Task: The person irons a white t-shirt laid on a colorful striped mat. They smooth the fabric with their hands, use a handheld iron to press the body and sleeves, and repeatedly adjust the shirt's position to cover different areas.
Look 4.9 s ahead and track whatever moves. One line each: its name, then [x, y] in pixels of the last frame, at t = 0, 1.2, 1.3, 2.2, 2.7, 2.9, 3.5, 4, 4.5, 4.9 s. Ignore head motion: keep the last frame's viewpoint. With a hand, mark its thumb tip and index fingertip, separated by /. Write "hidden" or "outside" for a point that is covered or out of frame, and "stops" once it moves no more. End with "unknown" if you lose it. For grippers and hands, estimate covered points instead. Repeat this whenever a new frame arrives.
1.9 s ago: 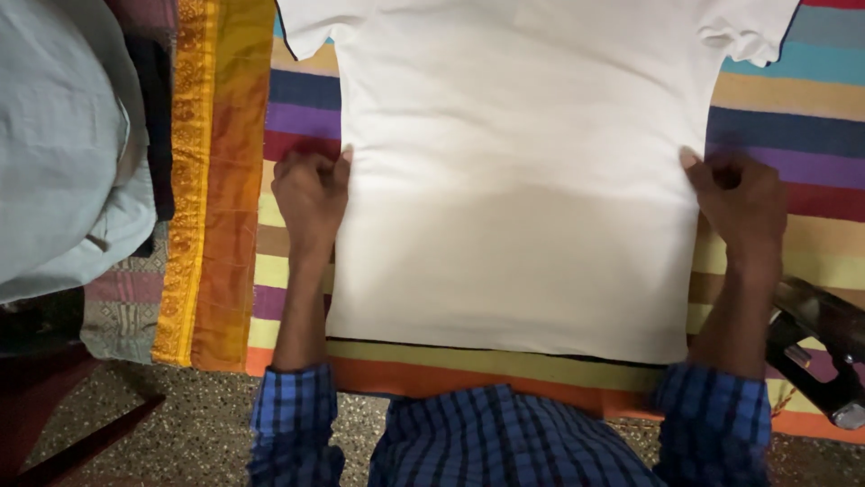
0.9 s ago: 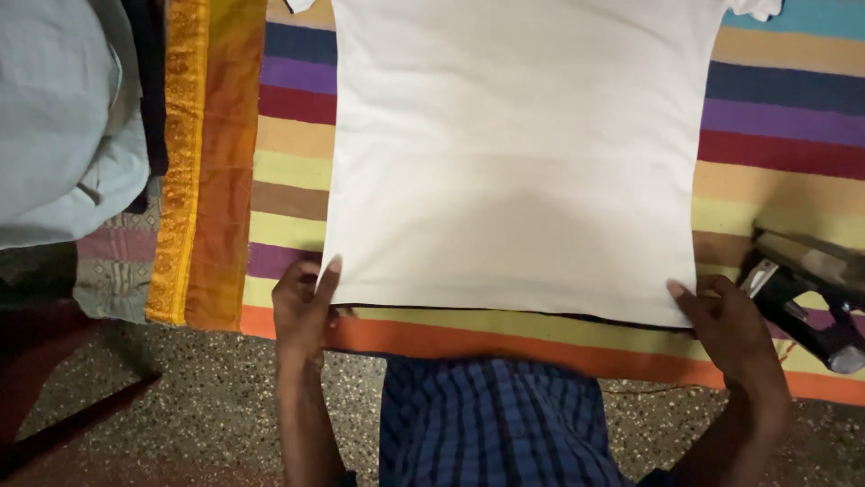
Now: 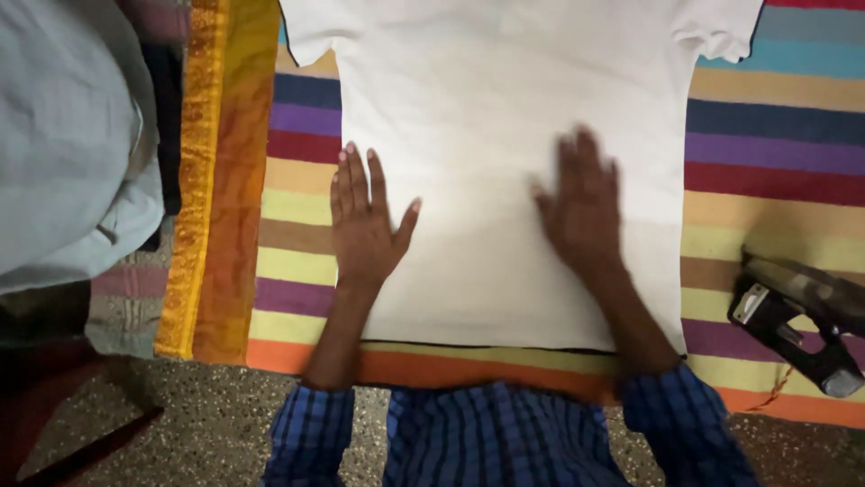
white t-shirt: [511, 138] [502, 102] [497, 110] [500, 98] [494, 106] [492, 118] [526, 86] [526, 86] [516, 104] [514, 81]
left hand: [419, 197]/[368, 147] [657, 120]/[686, 40] [685, 115]/[715, 36] [739, 81]/outside [727, 84]/[756, 21] [722, 88]/[751, 24] outside outside outside outside
right hand: [532, 187]/[562, 135] outside outside outside outside outside outside outside stops

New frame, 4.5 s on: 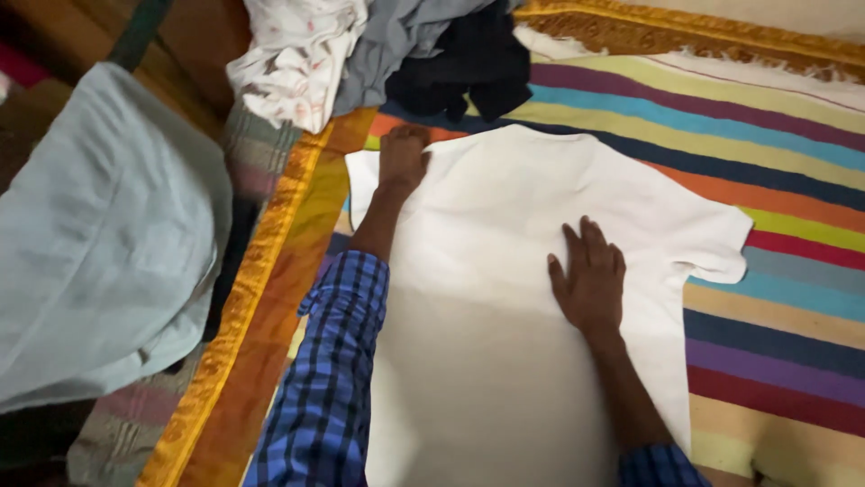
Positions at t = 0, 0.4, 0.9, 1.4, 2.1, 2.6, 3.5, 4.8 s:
white t-shirt: [527, 325] [527, 311] [527, 311] [503, 322] [508, 321] [505, 322] [534, 324] [535, 324]
left hand: [427, 155]/[427, 143] [450, 194]/[454, 169] [519, 277]/[521, 235] [518, 285]/[526, 243] [520, 285]/[529, 243] [519, 283]/[527, 242] [517, 151]/[526, 134] [550, 158]/[544, 151]
right hand: [551, 259]/[570, 226] [555, 256]/[571, 225] [530, 260]/[538, 229] [548, 153]/[558, 128] [537, 173]/[541, 139] [530, 178]/[536, 159] [558, 181]/[554, 151] [591, 168]/[594, 167]

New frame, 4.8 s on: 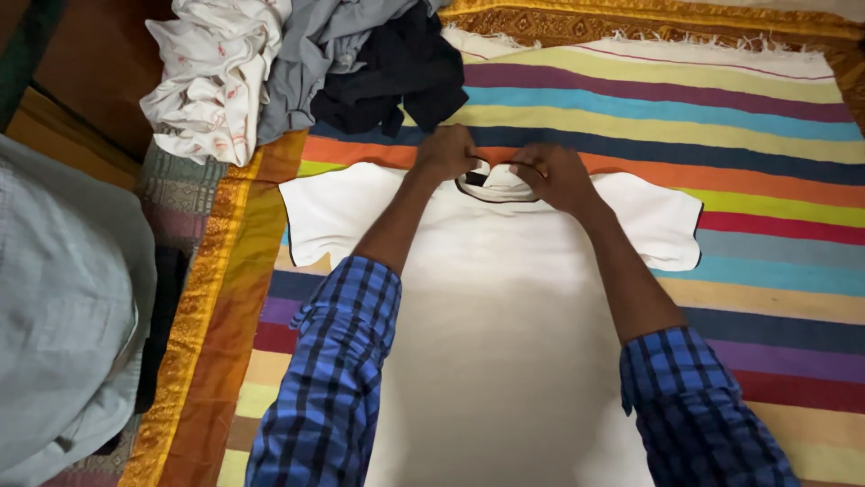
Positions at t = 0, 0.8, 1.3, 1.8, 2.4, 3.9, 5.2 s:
white t-shirt: [493, 331] [490, 335] [490, 325] [489, 321] [482, 315] [455, 368] [442, 478]
left hand: [478, 166]/[471, 161] [483, 174]/[477, 167] [462, 202]/[460, 184] [456, 140]/[453, 129] [413, 162]/[398, 163] [339, 435]/[302, 421] outside
right hand: [512, 170]/[516, 168] [490, 170]/[497, 156] [525, 193]/[526, 182] [518, 144]/[538, 131] [545, 163]/[566, 165] [577, 429]/[626, 399] outside

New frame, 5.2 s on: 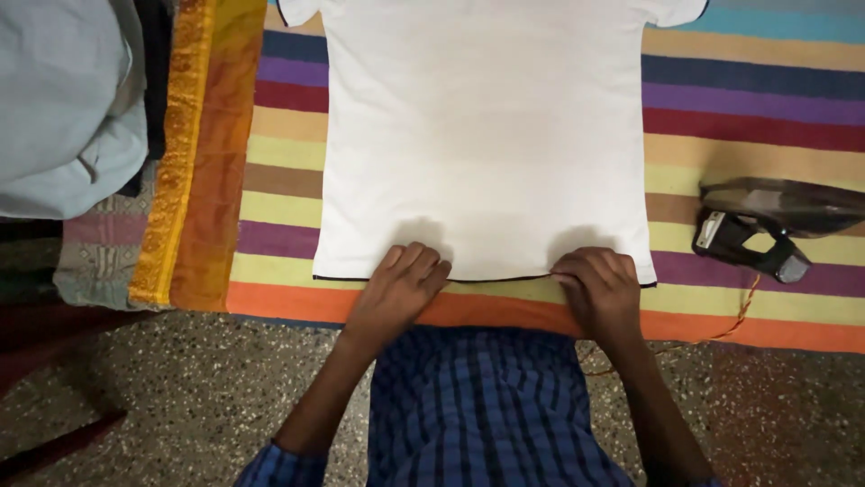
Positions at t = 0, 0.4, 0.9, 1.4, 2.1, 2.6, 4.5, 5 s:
steel iron with black handle: [770, 223] [770, 223] [742, 250] [713, 237] [569, 220] [587, 263] [626, 257] [621, 255]
left hand: [435, 285]/[443, 265] [459, 293]/[469, 263] [545, 366]/[569, 314] [514, 306]/[522, 264] [500, 333]/[507, 324] [522, 287]/[519, 229] [604, 116]/[606, 109] unknown
right hand: [557, 274]/[561, 268] [619, 268]/[641, 263] [720, 263]/[742, 273] [738, 199]/[747, 232] [570, 184]/[588, 216] [591, 232]/[605, 257] [630, 234]/[650, 250] [624, 240]/[643, 254]

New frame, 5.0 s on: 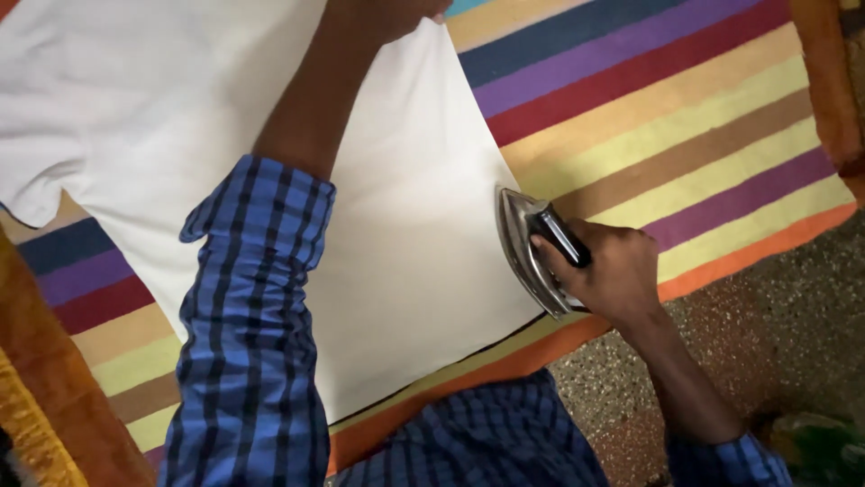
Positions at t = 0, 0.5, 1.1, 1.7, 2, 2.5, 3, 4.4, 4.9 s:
white t-shirt: [294, 178] [283, 164] [273, 124] [262, 110] [260, 110] [257, 124] [307, 212] stops
steel iron with black handle: [541, 250] [535, 235] [533, 202] [527, 166] [519, 148] [510, 111] [499, 72] [509, 143] [508, 159]
right hand: [539, 241]/[564, 242] [533, 222]/[561, 223] [530, 173]/[557, 186] [522, 131]/[565, 167] [515, 108]/[556, 142] [502, 61]/[527, 94] [488, 29]/[525, 59] [490, 102]/[515, 80] [488, 123]/[510, 101]

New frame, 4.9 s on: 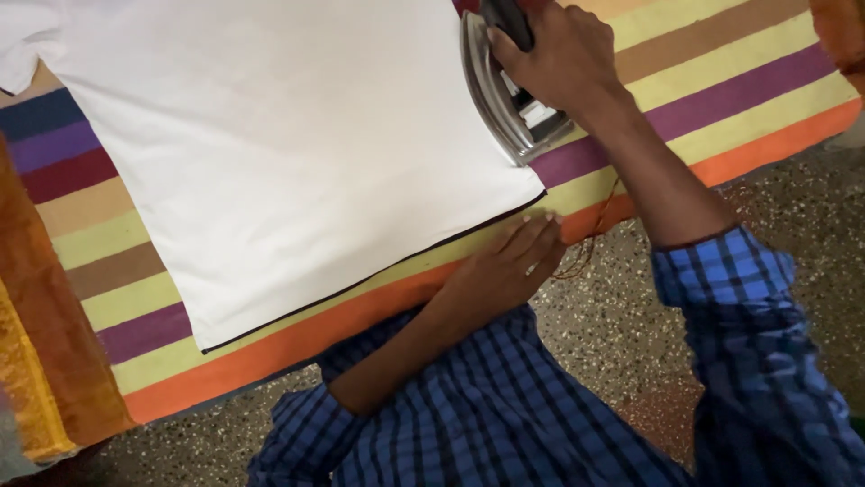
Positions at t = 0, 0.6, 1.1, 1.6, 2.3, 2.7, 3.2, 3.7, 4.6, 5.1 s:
white t-shirt: [284, 95] [284, 95] [292, 165] [284, 180] [222, 207] [203, 221] [180, 232] [152, 257] [113, 246] [113, 264]
steel iron with black handle: [510, 81] [527, 109] [431, 231] [409, 272] [340, 312] [320, 333] [246, 371] [199, 408] [190, 397] [155, 389]
left hand: [536, 270]/[558, 238] [492, 298]/[506, 278] [177, 377]/[132, 387] [162, 388]/[149, 406] [173, 400]/[166, 414] [174, 406]/[177, 421] [197, 413]/[194, 424] [191, 430]/[190, 433] [212, 417]/[215, 419] [185, 434]/[184, 432]
right hand: [492, 35]/[516, 18] [507, 84]/[545, 89] [426, 238]/[451, 219] [427, 299]/[429, 266] [355, 330]/[353, 299] [339, 351]/[330, 322] [256, 387]/[254, 358] [195, 421]/[206, 394] [167, 405]/[204, 377] [109, 390]/[173, 365]

